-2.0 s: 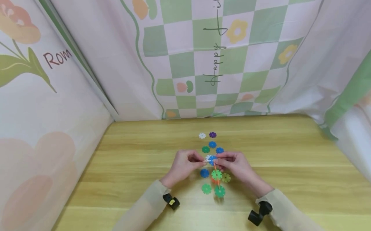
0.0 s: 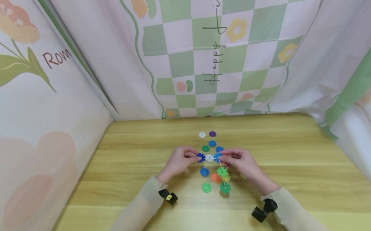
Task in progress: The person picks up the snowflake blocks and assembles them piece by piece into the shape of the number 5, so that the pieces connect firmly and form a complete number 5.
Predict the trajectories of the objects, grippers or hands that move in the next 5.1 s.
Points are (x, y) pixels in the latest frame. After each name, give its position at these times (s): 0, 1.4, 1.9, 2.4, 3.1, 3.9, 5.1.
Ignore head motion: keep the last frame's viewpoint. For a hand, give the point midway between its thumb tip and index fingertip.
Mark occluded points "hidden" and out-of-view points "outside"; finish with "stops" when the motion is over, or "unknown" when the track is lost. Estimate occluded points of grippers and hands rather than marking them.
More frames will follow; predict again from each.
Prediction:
multicolored snowflake block assembly: (222, 172) (220, 173) (223, 170) (224, 172) (227, 171) (230, 171) (231, 169)
dark blue snowflake block: (201, 157) (204, 160) (205, 159) (208, 159) (211, 157) (214, 156) (215, 155)
white snowflake block: (202, 135) (202, 135) (202, 135) (202, 135) (202, 135) (201, 135) (206, 152)
left hand: (208, 157) (211, 160) (212, 158) (214, 158) (209, 134) (210, 135) (212, 153)

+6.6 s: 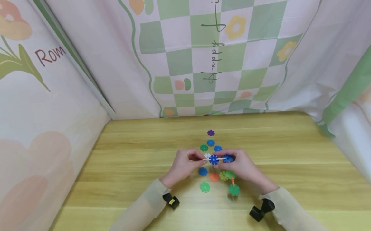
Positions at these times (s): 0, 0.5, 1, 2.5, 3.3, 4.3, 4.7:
dark green snowflake block: (204, 148) (204, 148) (204, 148) (204, 147) (205, 153) (206, 160) (206, 160)
left hand: (214, 161) (215, 162) (211, 154) (213, 148) (212, 150) (212, 158) (213, 158)

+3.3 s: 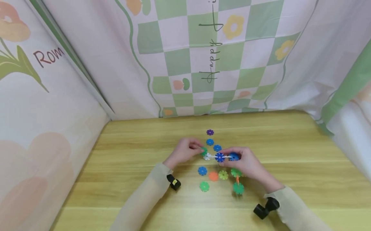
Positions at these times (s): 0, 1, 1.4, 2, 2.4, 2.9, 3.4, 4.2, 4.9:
multicolored snowflake block assembly: (235, 173) (236, 174) (235, 174) (235, 175) (234, 174) (236, 170) (235, 167) (229, 149) (220, 137)
dark blue snowflake block: (220, 157) (220, 159) (219, 159) (218, 159) (218, 159) (218, 157) (216, 156) (211, 152) (205, 148)
white snowflake block: (213, 157) (213, 159) (212, 158) (211, 159) (211, 158) (211, 159) (210, 159) (207, 157) (204, 154)
dark green snowflake block: (204, 152) (205, 160) (205, 159) (206, 160) (206, 159) (206, 162) (206, 164) (204, 163) (203, 161)
left hand: (212, 149) (211, 157) (212, 157) (212, 158) (212, 157) (214, 159) (214, 161) (210, 161) (211, 160)
right hand: (228, 158) (227, 160) (227, 160) (226, 161) (226, 159) (225, 158) (227, 153) (239, 151) (232, 139)

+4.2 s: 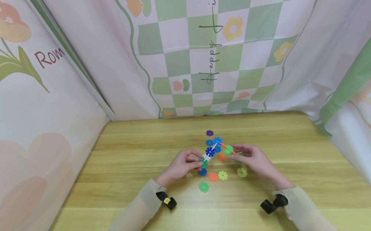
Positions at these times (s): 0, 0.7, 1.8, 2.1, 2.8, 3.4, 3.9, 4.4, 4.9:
multicolored snowflake block assembly: (228, 150) (219, 138) (206, 126) (205, 126) (207, 129) (208, 129) (204, 127) stops
dark blue snowflake block: (210, 152) (204, 148) (196, 138) (195, 139) (197, 142) (197, 142) (194, 140) stops
white snowflake block: (206, 157) (204, 154) (197, 145) (197, 146) (198, 148) (198, 148) (195, 146) stops
dark green snowflake block: (203, 163) (202, 161) (198, 152) stops
orange snowflake block: (221, 157) (221, 157) (221, 157) (216, 153) (208, 153) (206, 153) stops
left hand: (210, 161) (210, 161) (205, 151) stops
right hand: (239, 151) (231, 139) (229, 157) (224, 155) (216, 154) (214, 154) (236, 149) (247, 169) (248, 172)

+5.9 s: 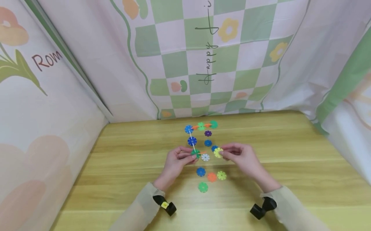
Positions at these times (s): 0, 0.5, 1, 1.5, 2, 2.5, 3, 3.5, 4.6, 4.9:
multicolored snowflake block assembly: (201, 126) (202, 126) (202, 127) (203, 127) (204, 126) (205, 126) (207, 127) (207, 126) (182, 139) (178, 146)
dark blue snowflake block: (192, 141) (193, 141) (193, 142) (194, 141) (195, 141) (196, 141) (197, 141) (196, 140) (189, 155) (187, 159)
dark green snowflake block: (196, 154) (197, 155) (197, 155) (198, 154) (198, 155) (199, 155) (199, 155) (199, 154) (200, 164) (198, 168)
orange snowflake block: (202, 153) (203, 153) (203, 154) (205, 154) (204, 153) (205, 154) (206, 154) (205, 154) (204, 160) (202, 163)
yellow snowflake block: (218, 153) (213, 152) (211, 152) (211, 152) (211, 152) (212, 152) (213, 153) (212, 152) (206, 154) (204, 157)
left hand: (202, 154) (203, 155) (203, 155) (204, 154) (204, 154) (205, 154) (205, 154) (205, 154) (206, 151) (210, 155)
right hand: (228, 151) (223, 150) (221, 151) (221, 151) (222, 151) (223, 152) (223, 153) (222, 152) (218, 154) (214, 157)

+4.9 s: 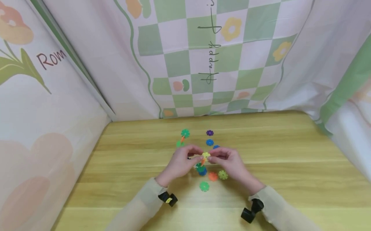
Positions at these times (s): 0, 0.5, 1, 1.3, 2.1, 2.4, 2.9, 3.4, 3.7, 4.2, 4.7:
multicolored snowflake block assembly: (180, 145) (174, 151) (171, 153) (173, 153) (175, 150) (176, 151) (176, 150) (175, 150) (173, 149) stops
dark blue snowflake block: (188, 158) (188, 164) (187, 170) (185, 173) (186, 172) (186, 172) (186, 172) (185, 173) stops
dark green snowflake block: (200, 167) (200, 169) (198, 169) (197, 171) stops
yellow snowflake block: (223, 175) (223, 175) (223, 175) (223, 174) (215, 158) (209, 156) (208, 158) (206, 159) stops
right hand: (216, 156) (215, 155) (227, 168) (229, 174) (225, 158) (220, 156) (219, 158) (218, 160) (218, 156) (220, 173) (220, 175)

